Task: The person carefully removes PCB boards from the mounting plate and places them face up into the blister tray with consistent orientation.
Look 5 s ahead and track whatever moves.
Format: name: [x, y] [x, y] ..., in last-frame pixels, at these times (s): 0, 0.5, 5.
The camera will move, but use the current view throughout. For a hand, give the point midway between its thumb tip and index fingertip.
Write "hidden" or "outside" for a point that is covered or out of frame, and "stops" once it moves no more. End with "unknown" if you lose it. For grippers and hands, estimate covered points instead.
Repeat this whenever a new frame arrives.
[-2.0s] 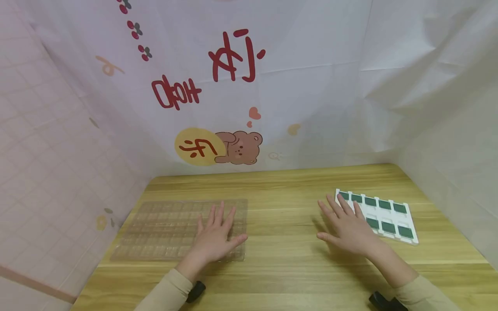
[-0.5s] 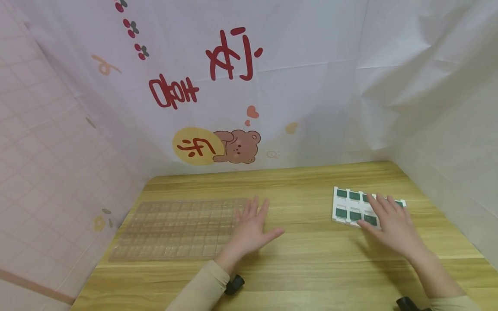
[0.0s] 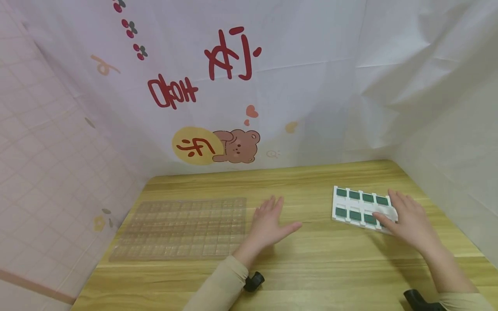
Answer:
small green PCB board: [342, 192] [342, 192] [331, 197]
small green PCB board: [341, 212] [341, 212] [334, 219]
left hand: [292, 210] [306, 208] [326, 207]
right hand: [385, 202] [399, 199] unknown

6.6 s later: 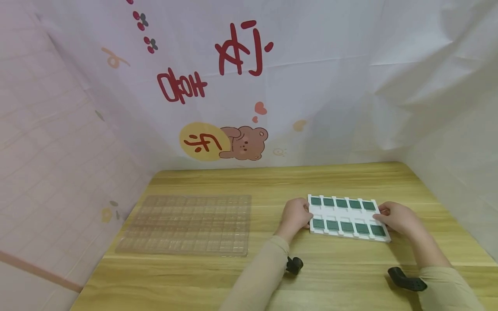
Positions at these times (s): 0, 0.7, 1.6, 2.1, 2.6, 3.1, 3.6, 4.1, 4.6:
white mounting plate: [347, 217] [333, 216] [319, 218] [312, 218] [305, 217] [299, 218] [295, 218] stops
small green PCB board: [316, 201] [304, 202] [290, 203] [284, 204] [276, 204] [272, 205] [268, 205] stops
small green PCB board: [318, 224] [305, 224] [292, 225] [284, 228] [278, 228] [272, 228] [269, 228] stops
left hand: [311, 216] [298, 215] [284, 219] [278, 221] [271, 221] [266, 221] [261, 221] stops
right hand: [380, 214] [366, 213] [350, 215] [342, 215] [335, 215] [329, 215] [325, 215] stops

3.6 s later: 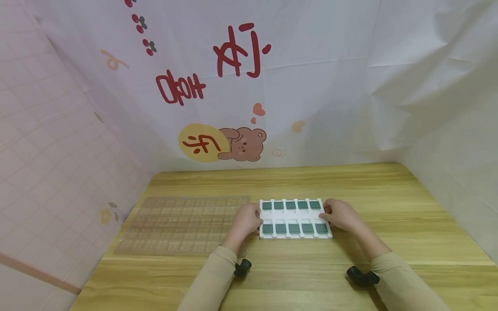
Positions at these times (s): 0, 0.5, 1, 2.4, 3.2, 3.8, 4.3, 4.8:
left hand: [260, 222] [256, 222] [256, 222] [265, 201] [267, 199] [267, 201] stops
right hand: [323, 215] [321, 215] [321, 215] [317, 204] [315, 205] [317, 207] stops

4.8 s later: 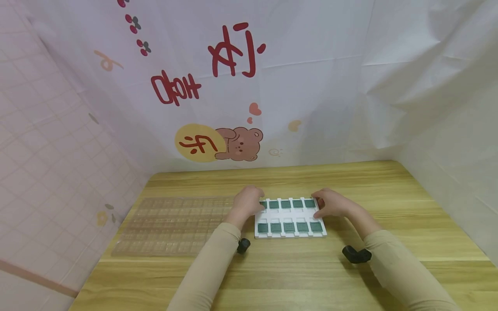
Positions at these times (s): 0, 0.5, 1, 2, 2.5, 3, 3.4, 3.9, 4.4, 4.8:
small green PCB board: [262, 204] [262, 205] [263, 205] [263, 203] [263, 203] [260, 203] [253, 205] [243, 203] [229, 198] [221, 197]
left hand: [264, 203] [263, 206] [264, 207] [266, 206] [266, 205] [264, 206] [256, 208] [246, 206] [232, 201] [222, 201]

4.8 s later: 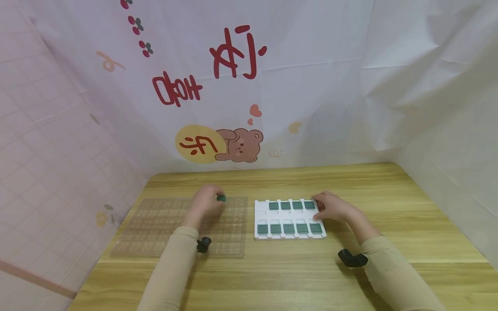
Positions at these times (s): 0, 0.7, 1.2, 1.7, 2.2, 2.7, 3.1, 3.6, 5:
left hand: [222, 202] [219, 202] [218, 205] [218, 204] [218, 205] [219, 204] [220, 202] [228, 198] [252, 209]

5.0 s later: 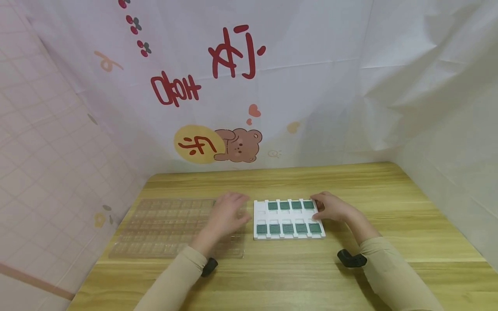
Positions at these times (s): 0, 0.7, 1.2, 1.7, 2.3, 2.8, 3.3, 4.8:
left hand: [251, 209] [261, 220] [265, 227] stops

